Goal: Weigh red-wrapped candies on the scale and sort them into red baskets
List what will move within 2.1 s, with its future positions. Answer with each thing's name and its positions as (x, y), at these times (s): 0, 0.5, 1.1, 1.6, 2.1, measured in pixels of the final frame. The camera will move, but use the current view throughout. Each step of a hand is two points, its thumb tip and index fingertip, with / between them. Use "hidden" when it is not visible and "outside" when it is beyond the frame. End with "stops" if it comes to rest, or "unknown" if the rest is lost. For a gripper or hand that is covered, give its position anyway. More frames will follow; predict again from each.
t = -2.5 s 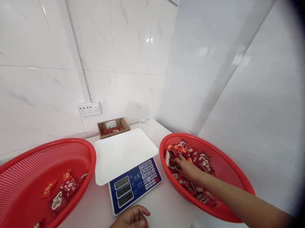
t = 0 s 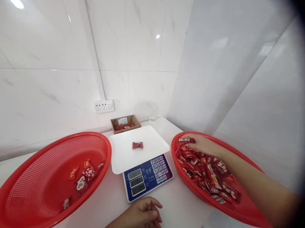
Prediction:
red candy with white label: (187, 140) (146, 142) stops
right hand: (187, 145)/(180, 140) (171, 142)/(167, 141) (199, 171)/(192, 172) (184, 173)/(178, 166) (183, 140)/(181, 142)

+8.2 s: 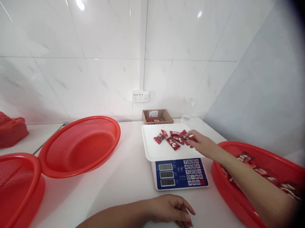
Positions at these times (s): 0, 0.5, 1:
dark red candy with white print: (173, 144) (164, 145) (168, 147)
right hand: (188, 140)/(185, 139) (162, 137)/(164, 129) (165, 141)/(166, 132)

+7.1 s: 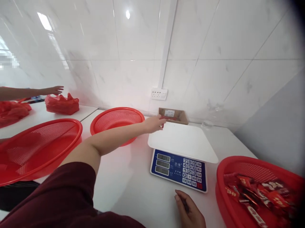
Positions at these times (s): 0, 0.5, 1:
red-wrapped candy: (163, 118) (134, 127) hidden
left hand: (162, 129)/(164, 125) (136, 131)/(136, 125) (130, 135)/(130, 131)

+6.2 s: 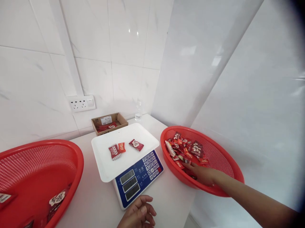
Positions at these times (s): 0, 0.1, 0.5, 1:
small dark red candy: hidden hidden (196, 156) (161, 143)
right hand: (196, 181)/(182, 160) (198, 182)/(182, 163) (199, 161)/(188, 158) (158, 146)/(157, 145)

